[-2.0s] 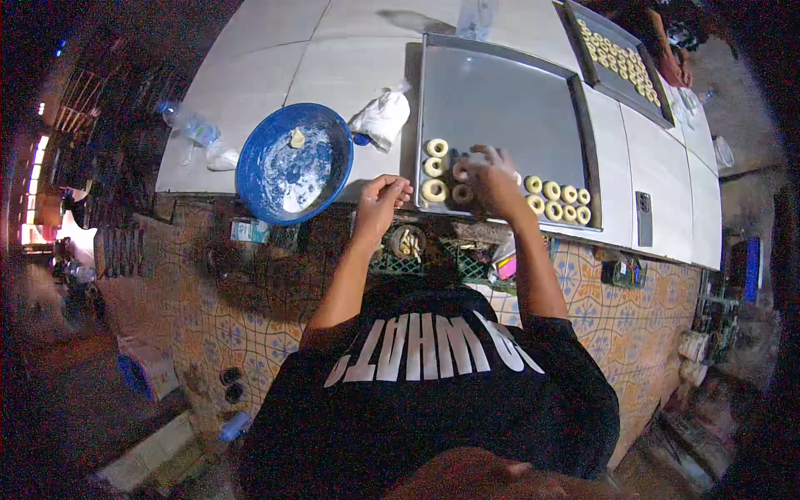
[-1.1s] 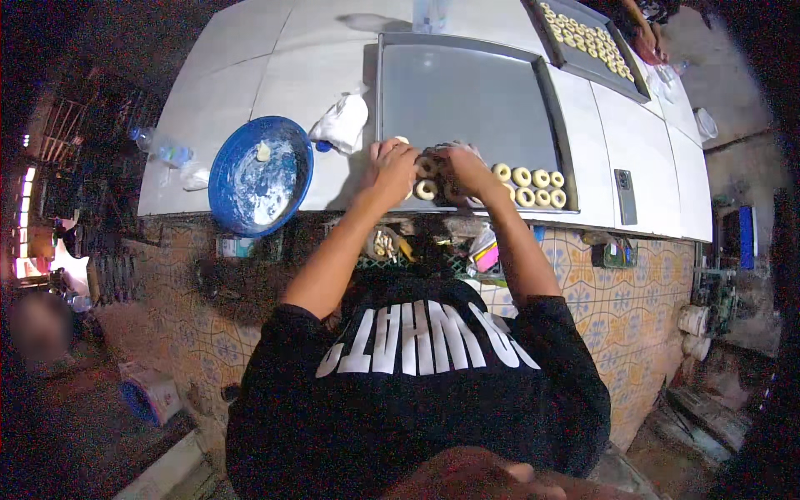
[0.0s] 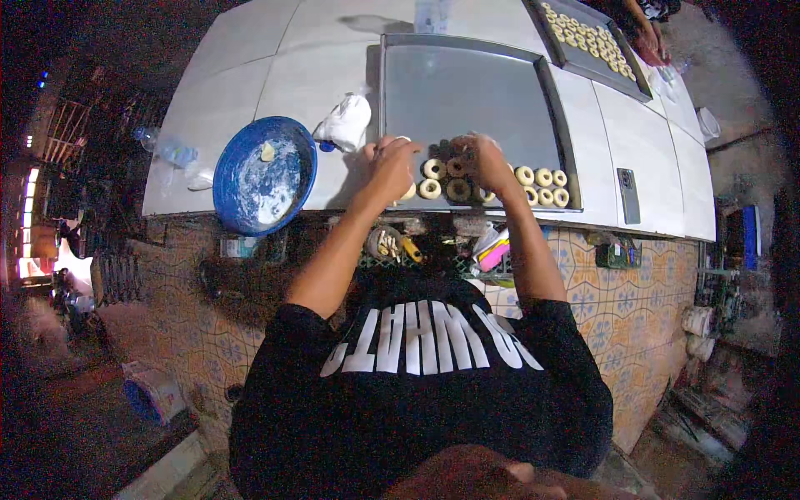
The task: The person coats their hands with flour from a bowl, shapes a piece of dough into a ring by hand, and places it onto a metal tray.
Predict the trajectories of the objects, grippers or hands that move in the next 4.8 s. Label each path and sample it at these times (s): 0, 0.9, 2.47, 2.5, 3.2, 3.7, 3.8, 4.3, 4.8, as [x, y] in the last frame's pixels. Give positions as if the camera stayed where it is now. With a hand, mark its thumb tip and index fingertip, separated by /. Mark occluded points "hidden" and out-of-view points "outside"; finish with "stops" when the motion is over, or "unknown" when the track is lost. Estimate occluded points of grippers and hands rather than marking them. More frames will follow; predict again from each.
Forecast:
left hand: [412, 165]/[421, 151] [411, 169]/[412, 160] [406, 166]/[412, 157] [405, 165]/[411, 157] [399, 160]/[408, 153] [397, 161]/[405, 152] [396, 160]/[403, 152] [409, 168]/[414, 159] [400, 178]/[405, 166]
right hand: [458, 160]/[452, 142] [438, 179]/[425, 155] [444, 178]/[428, 157] [444, 179]/[428, 158] [433, 178]/[424, 158] [422, 183]/[423, 158] [422, 184]/[423, 159] [470, 152]/[472, 133] [446, 191]/[449, 182]

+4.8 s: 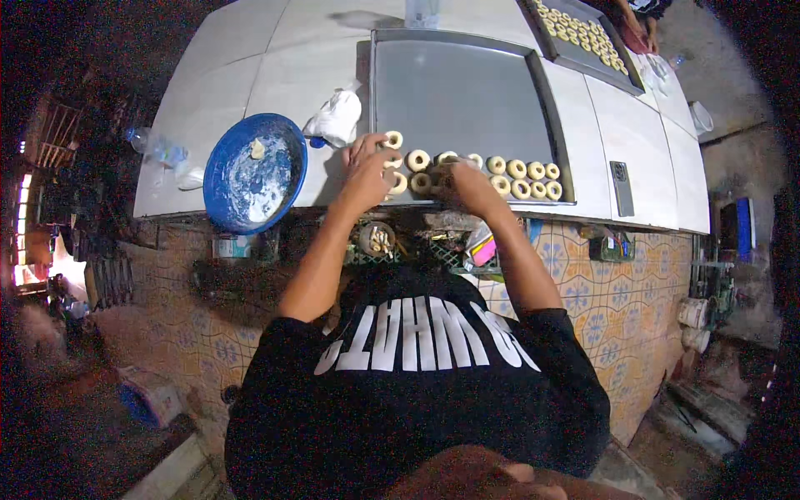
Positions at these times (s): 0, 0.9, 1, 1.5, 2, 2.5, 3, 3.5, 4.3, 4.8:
small lump of pale dough: [256, 149] [256, 149] [256, 149] [256, 149] [256, 149] [256, 149] [256, 149] [274, 140] [261, 164] [265, 183]
left hand: [392, 173]/[397, 161] [396, 188]/[394, 184] [397, 190]/[394, 186] [398, 190]/[395, 183] [397, 194]/[394, 188] [379, 186]/[378, 178] [245, 187]/[245, 180] [246, 194]/[245, 187] [263, 165]/[262, 149] [251, 163]/[274, 142]
right hand: [438, 185]/[441, 177] [421, 184]/[433, 179] [423, 183]/[435, 178] [426, 188]/[427, 185] [420, 189]/[426, 188] [416, 191]/[419, 180] [288, 169]/[286, 156] [281, 156]/[274, 142] [275, 166]/[275, 151] [272, 176]/[270, 166]

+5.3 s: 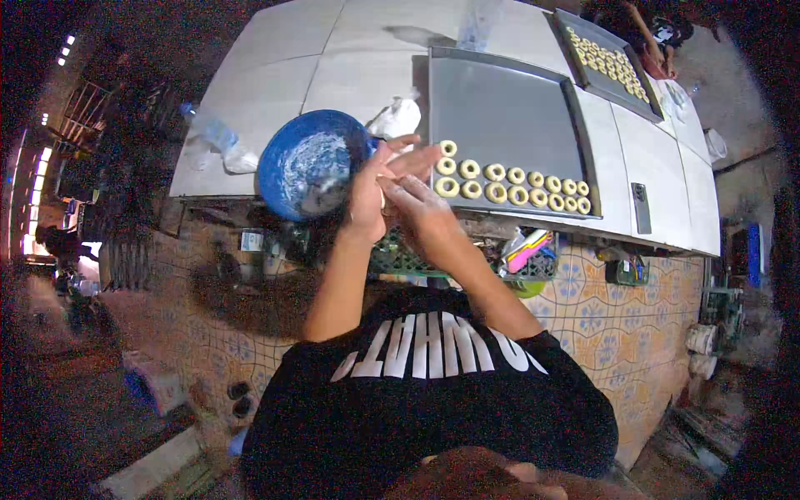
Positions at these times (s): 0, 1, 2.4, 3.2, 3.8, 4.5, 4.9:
small lump of pale dough: [383, 183] [481, 214] [512, 219] [546, 215] [490, 202] stops
left hand: [375, 141]/[410, 137] [478, 185]/[488, 197] [512, 222]/[515, 199] [526, 229]/[550, 202] [496, 217]/[493, 197] [483, 224]/[492, 196] [491, 211]/[490, 194]
right hand: [392, 215]/[381, 187] [474, 230]/[469, 220] [507, 214]/[495, 206] [538, 213]/[524, 205] [490, 197]/[473, 204] [482, 207]/[471, 200] [489, 199]/[471, 221]

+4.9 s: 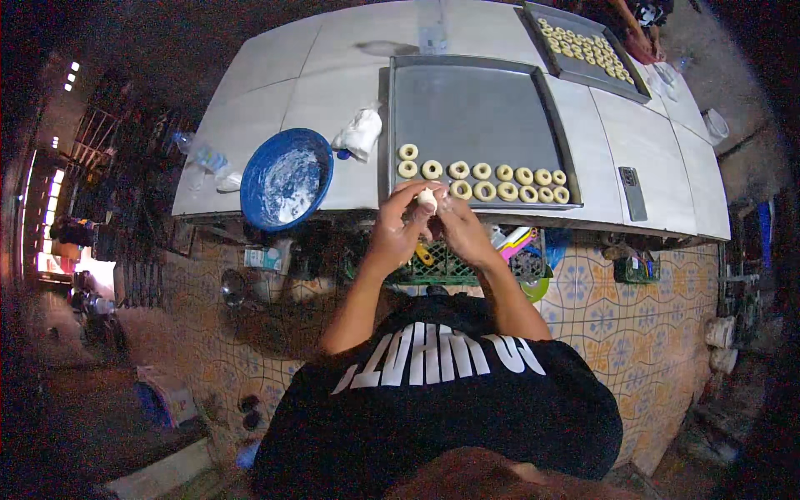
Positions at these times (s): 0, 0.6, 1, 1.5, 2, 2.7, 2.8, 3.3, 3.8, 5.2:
small lump of pale dough: [428, 200] [435, 198] [433, 182] [445, 193] [447, 189] hidden hidden hidden hidden hidden
left hand: [434, 204]/[437, 188] [436, 214]/[445, 175] [434, 179]/[442, 169] [440, 183]/[460, 174] [451, 189]/[456, 170] [375, 148]/[377, 109] [409, 173]/[416, 117] [372, 154]/[381, 61] [431, 187]/[409, 75] [195, 218]/[196, 141]
right hand: [436, 193]/[424, 218] [443, 193]/[435, 189] [442, 192]/[436, 175] [432, 200]/[429, 185] [456, 176]/[431, 185] [434, 167]/[401, 105] [482, 145]/[435, 87] [416, 186]/[427, 90] [543, 176]/[469, 56] [221, 243]/[185, 165]

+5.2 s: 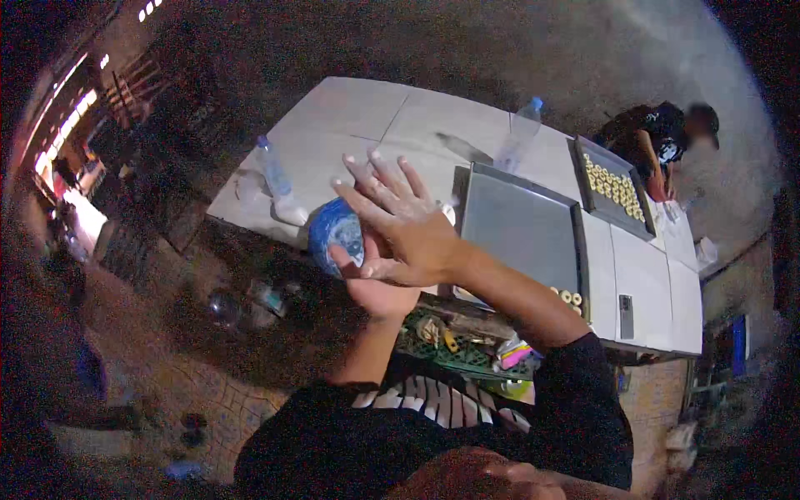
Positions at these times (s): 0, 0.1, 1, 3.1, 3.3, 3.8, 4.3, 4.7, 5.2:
left hand: [312, 257]/[341, 181] [282, 250]/[307, 185] [384, 204]/[437, 176] unknown
right hand: [353, 295]/[332, 201] [347, 342]/[309, 259] [385, 304]/[375, 228] [374, 245]/[382, 147] [358, 302]/[348, 192] [373, 298]/[362, 197] [393, 282]/[384, 185] [367, 315]/[346, 204] [380, 248]/[382, 152]

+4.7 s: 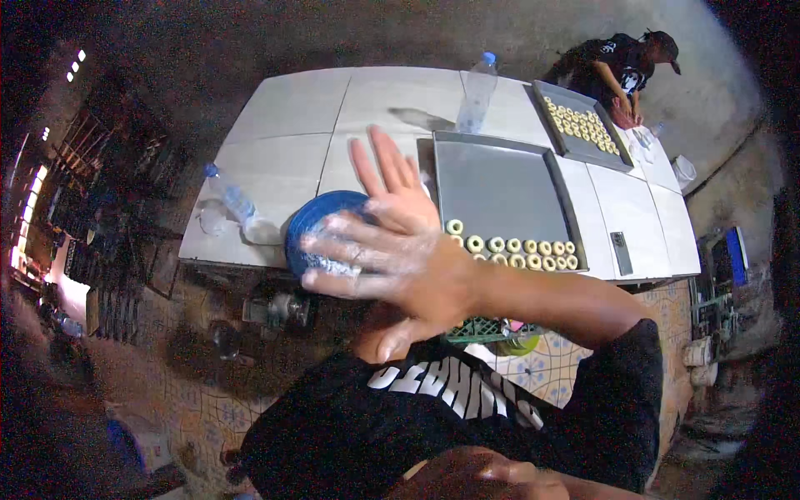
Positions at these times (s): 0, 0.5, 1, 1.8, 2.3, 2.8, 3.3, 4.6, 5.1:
left hand: [337, 215]/[350, 147] [319, 243]/[356, 150] [354, 221]/[392, 148] [385, 213]/[421, 140] [341, 234]/[363, 144] [290, 220]/[336, 136] [314, 213]/[338, 134] [277, 233]/[314, 134] [362, 198]/[423, 136]
right hand: [377, 338]/[324, 223] [373, 264]/[351, 155] [370, 309]/[332, 221] [415, 216]/[414, 133] [378, 332]/[337, 209] [368, 288]/[320, 172] [357, 348]/[295, 208] [379, 382]/[303, 243] [385, 228]/[363, 130]

